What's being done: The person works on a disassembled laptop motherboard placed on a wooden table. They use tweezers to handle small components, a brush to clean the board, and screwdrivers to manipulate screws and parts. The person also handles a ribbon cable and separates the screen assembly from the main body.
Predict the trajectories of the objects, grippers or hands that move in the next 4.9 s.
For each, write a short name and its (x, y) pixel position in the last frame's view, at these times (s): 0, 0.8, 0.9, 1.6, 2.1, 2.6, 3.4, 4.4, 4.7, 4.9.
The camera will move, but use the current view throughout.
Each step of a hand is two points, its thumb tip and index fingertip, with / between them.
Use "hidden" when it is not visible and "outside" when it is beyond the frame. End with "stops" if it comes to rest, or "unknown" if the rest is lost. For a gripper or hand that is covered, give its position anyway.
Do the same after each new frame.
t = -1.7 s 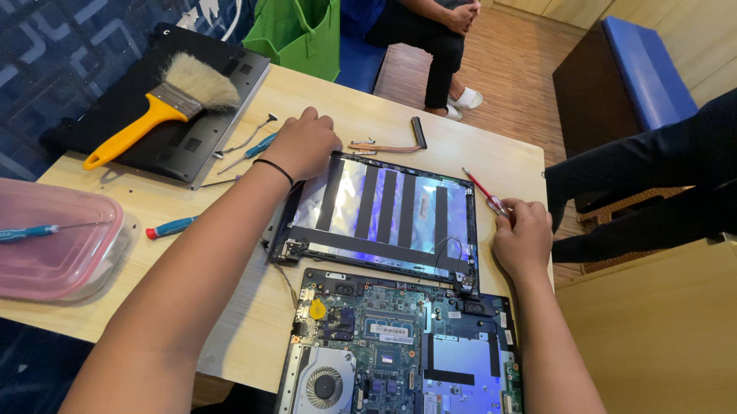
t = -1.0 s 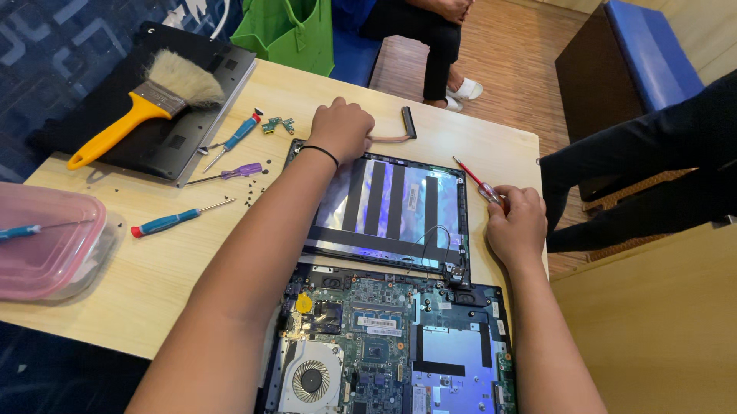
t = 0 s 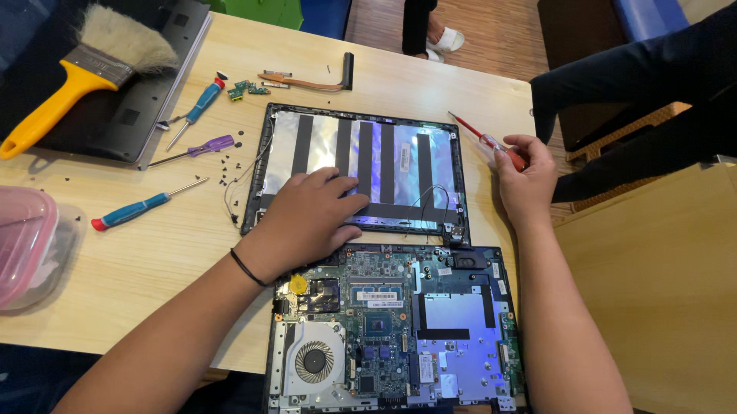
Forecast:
red screwdriver with clear handle: (489, 141) (524, 159) (526, 166) (521, 173) (526, 180) (512, 184) (519, 181) (453, 157) (443, 163) (440, 161)
foil-lined laptop screen cover: (359, 173) (359, 173) (359, 173) (359, 173) (359, 173) (359, 173) (359, 173) (358, 159) (360, 156) (363, 152)
left hand: (355, 232)/(362, 203) (324, 231)/(340, 203) (312, 210)/(326, 187) (273, 231)/(267, 220) (272, 203)/(268, 208) (262, 200)/(271, 211) (271, 204)/(275, 206) (279, 238)/(273, 210) (281, 234)/(280, 208) (282, 231)/(282, 208)
right hand: (499, 153)/(506, 138) (565, 143)/(569, 136) (571, 145)/(573, 138) (557, 140)/(558, 136) (566, 156)/(578, 147) (549, 158)/(562, 147) (561, 158)/(577, 146) (490, 152)/(484, 154) (474, 154)/(471, 154) (471, 154)/(469, 155)

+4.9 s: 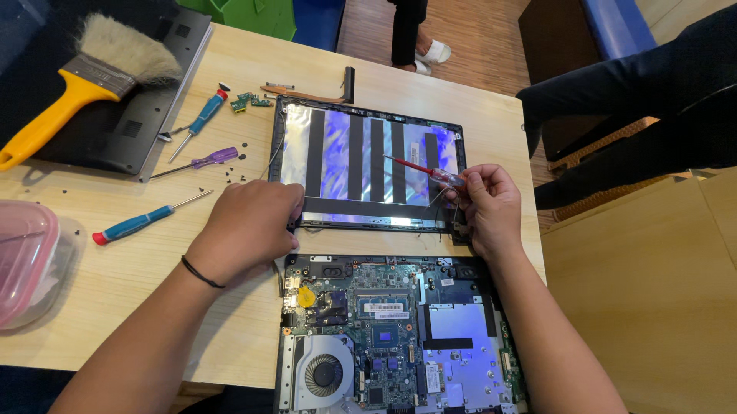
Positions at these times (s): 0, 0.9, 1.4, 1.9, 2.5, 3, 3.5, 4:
left hand: (289, 245)/(289, 222) (284, 235)/(293, 229) (317, 245)/(321, 224) (477, 219)/(473, 225) (488, 231)/(486, 240) (455, 251)/(472, 242) (280, 245)/(275, 238) (276, 245)/(285, 245)

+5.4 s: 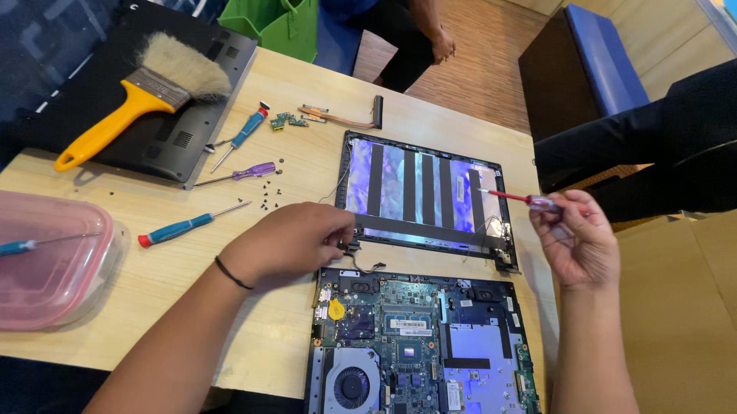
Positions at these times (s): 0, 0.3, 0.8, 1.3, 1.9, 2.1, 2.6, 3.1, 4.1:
red screwdriver with clear handle: (536, 201) (447, 216) (397, 219) (368, 217) (362, 215) (363, 214) (367, 213) (354, 213) (374, 211)
left hand: (333, 252)/(342, 244) (332, 233)/(337, 223) (333, 235)/(340, 231) (333, 236)/(339, 231) (336, 235)/(341, 230) (335, 234)/(342, 229) (336, 235)/(342, 230) (340, 233)/(345, 227) (375, 214)/(373, 209)
right hand: (565, 205)/(564, 195) (476, 210)/(485, 199) (414, 209)/(420, 203) (365, 203)/(390, 207) (365, 198)/(381, 203) (384, 209)/(369, 213) (367, 192)/(395, 201) (392, 210)/(368, 220) (387, 207)/(369, 201)

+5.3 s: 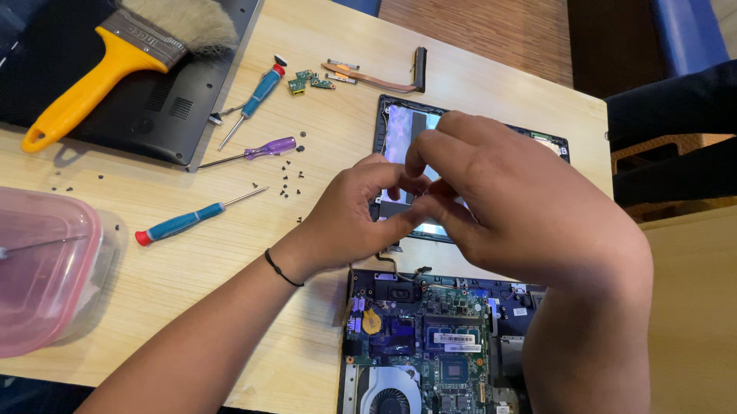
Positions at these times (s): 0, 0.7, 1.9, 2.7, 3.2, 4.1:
red screwdriver with clear handle: (419, 193) (412, 199) (415, 194) (411, 199) (391, 213) (403, 190)
left hand: (421, 215)/(425, 194) (420, 216)/(423, 205) (340, 167)/(346, 172) (325, 163)/(327, 172) (374, 175)/(384, 167) (408, 219)/(400, 198)
right hand: (426, 202)/(427, 190) (444, 203)/(431, 204) (429, 178)/(424, 186) (421, 181)/(418, 191) (400, 197)/(394, 176) (394, 203)/(406, 195)

